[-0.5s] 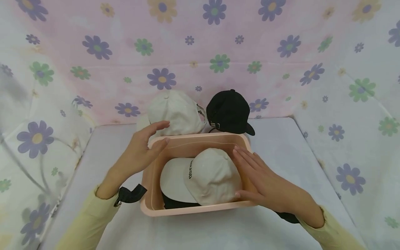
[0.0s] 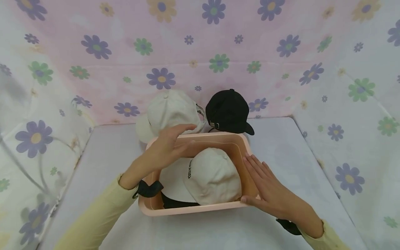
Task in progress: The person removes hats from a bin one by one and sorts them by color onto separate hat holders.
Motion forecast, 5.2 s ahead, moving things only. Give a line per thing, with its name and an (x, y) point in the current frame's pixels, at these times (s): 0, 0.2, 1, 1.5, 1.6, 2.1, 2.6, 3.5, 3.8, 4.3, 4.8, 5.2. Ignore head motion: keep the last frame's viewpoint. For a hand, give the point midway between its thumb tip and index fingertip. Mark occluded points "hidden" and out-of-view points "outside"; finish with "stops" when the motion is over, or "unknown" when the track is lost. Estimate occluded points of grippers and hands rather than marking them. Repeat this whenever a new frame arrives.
white cap with dark lettering: (204, 177) (204, 177) (204, 177) (204, 177) (204, 177) (204, 179) (204, 179) (206, 177) (204, 173) (196, 150) (173, 118) (161, 101)
left hand: (191, 135) (198, 135) (219, 154) (220, 162) (221, 163) (218, 161) (215, 158) (212, 153) (207, 146) (182, 118) (152, 82) (129, 65)

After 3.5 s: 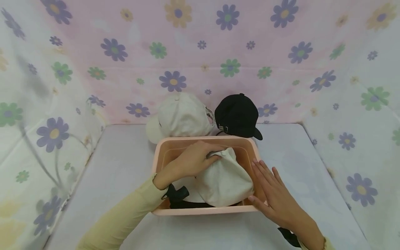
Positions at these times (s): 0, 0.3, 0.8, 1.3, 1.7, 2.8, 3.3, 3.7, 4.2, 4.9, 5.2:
white cap with dark lettering: (215, 178) (214, 174) (207, 151) (187, 118) (176, 102) (181, 115) stops
left hand: (221, 155) (216, 148) (194, 119) (168, 84) (147, 67) (185, 91) (185, 94) (178, 91) (163, 95) (130, 113) (135, 125)
right hand: (245, 180) (246, 180) (246, 179) (246, 179) (246, 179) (246, 180) (247, 180) (247, 180) (246, 179) (236, 169) (217, 130)

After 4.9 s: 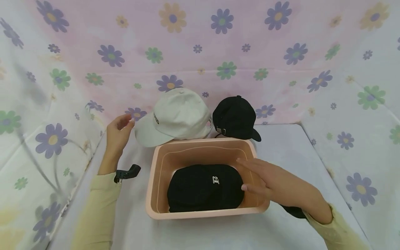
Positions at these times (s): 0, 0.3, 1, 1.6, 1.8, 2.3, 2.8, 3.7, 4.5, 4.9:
left hand: (128, 117) (133, 128) (135, 125) (134, 119) (134, 119) (137, 119) (144, 125) (147, 127) (148, 130) (148, 131)
right hand: (233, 171) (213, 133) (201, 112) (198, 102) (195, 102) (193, 95) (188, 110) (191, 114) (190, 121) (190, 121)

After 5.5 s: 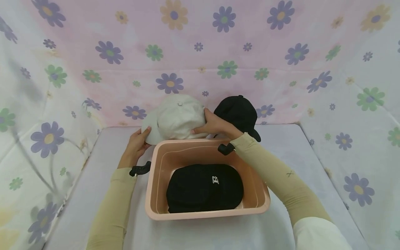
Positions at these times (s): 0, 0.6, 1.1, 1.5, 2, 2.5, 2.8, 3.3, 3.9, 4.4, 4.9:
left hand: (146, 126) (144, 135) (138, 135) (150, 146) (162, 162) unknown
right hand: (192, 118) (193, 119) (200, 135) (193, 158) (184, 176) (180, 192) (178, 192) (179, 189) (180, 190) (181, 186) (179, 189)

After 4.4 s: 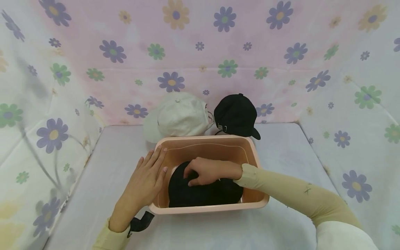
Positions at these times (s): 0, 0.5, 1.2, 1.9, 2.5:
black cap with white B logo: (204, 187) (204, 187) (203, 184) (203, 176) (223, 138)
right hand: (182, 182) (180, 185) (188, 179) (200, 161) (238, 114)

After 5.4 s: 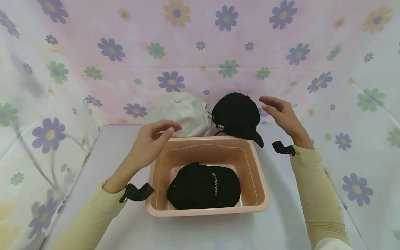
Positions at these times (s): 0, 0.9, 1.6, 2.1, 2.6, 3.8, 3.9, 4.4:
left hand: (174, 128) (210, 109) (214, 108) (218, 107) (221, 116) (220, 116) (220, 114) (209, 101)
right hand: (257, 102) (257, 135) (263, 121) (261, 120) (256, 125) (257, 127) (257, 128) (262, 125)

